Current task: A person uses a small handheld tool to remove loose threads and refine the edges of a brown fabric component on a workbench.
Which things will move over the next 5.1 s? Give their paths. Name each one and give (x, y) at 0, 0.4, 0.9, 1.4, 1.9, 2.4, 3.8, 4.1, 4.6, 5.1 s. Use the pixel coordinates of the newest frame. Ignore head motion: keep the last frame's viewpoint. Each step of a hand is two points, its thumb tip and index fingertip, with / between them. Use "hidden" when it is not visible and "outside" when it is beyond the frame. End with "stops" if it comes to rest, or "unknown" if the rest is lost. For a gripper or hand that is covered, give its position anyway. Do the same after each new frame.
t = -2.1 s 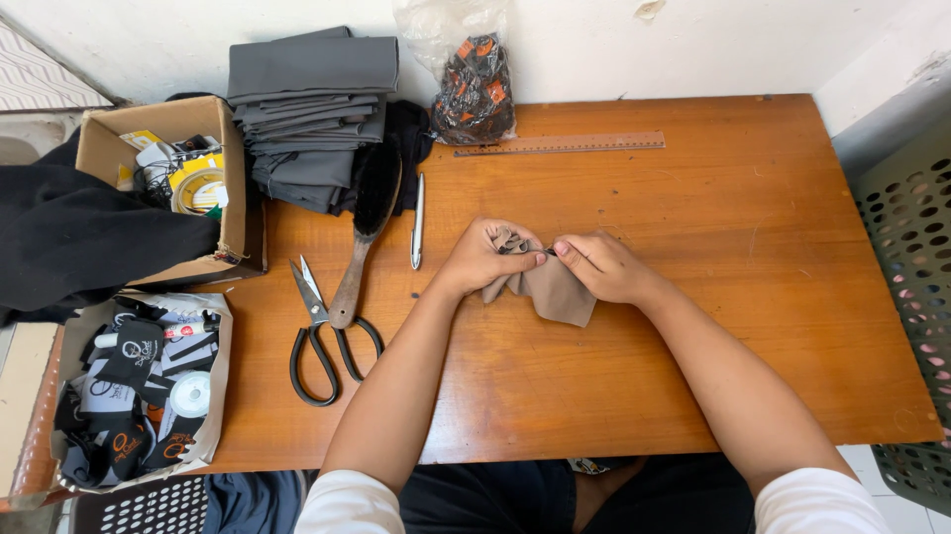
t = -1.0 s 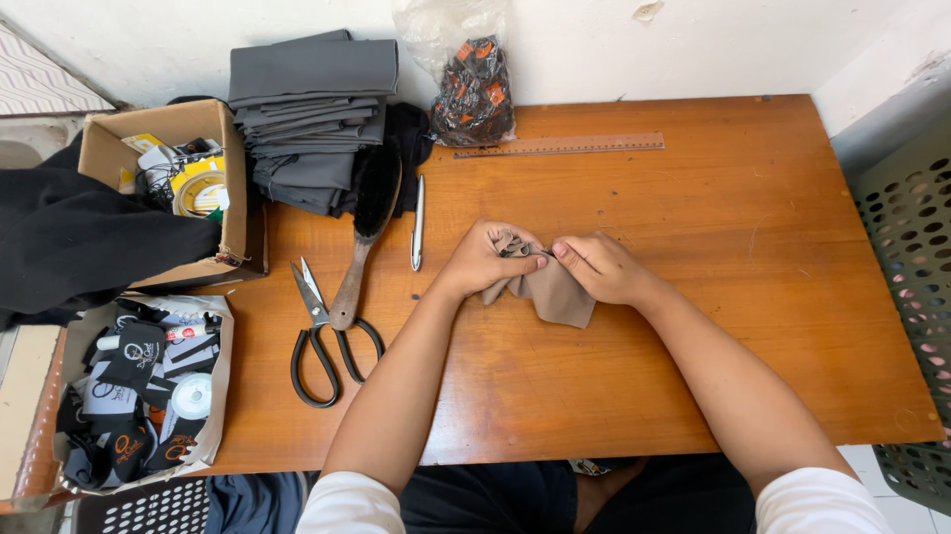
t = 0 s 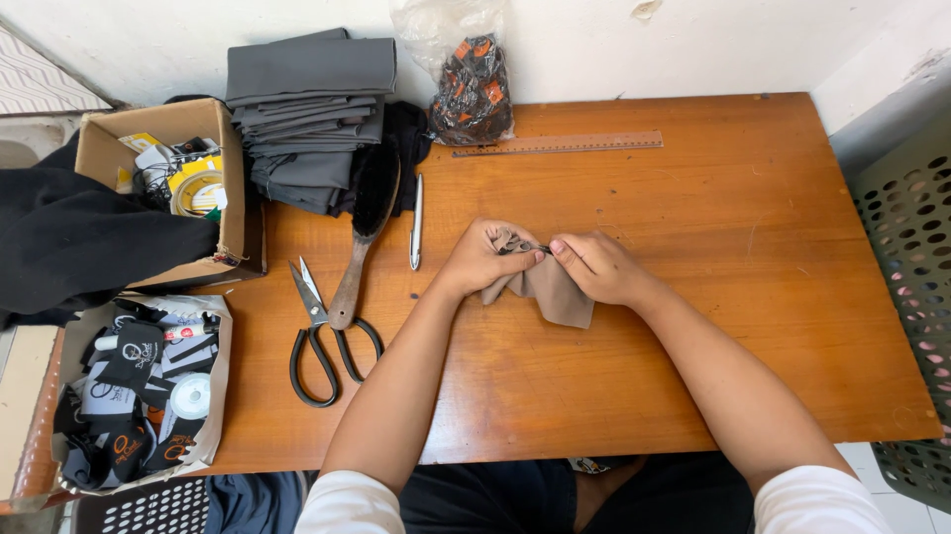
left hand: (544, 260)/(544, 248) (544, 260)/(544, 246) (541, 261)/(543, 245) (543, 262)/(543, 249) (543, 264)/(543, 251) (544, 265)/(544, 252) (538, 261)/(521, 242) (543, 262)/(531, 234) stops

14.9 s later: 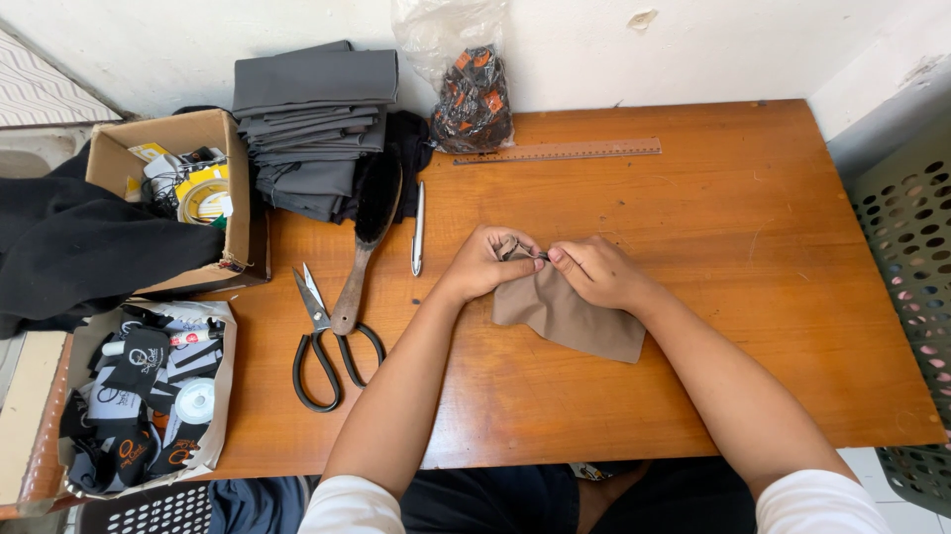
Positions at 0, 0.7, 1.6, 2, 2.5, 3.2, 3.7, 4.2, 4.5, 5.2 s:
small black thread snips: (548, 254) (574, 256) (550, 247) stops
left hand: (544, 271)/(543, 256) (544, 258)/(539, 246) (552, 265)/(527, 249) stops
right hand: (552, 245)/(574, 277) (548, 268)/(564, 270) (557, 249)/(566, 273) (556, 246)/(569, 276) stops

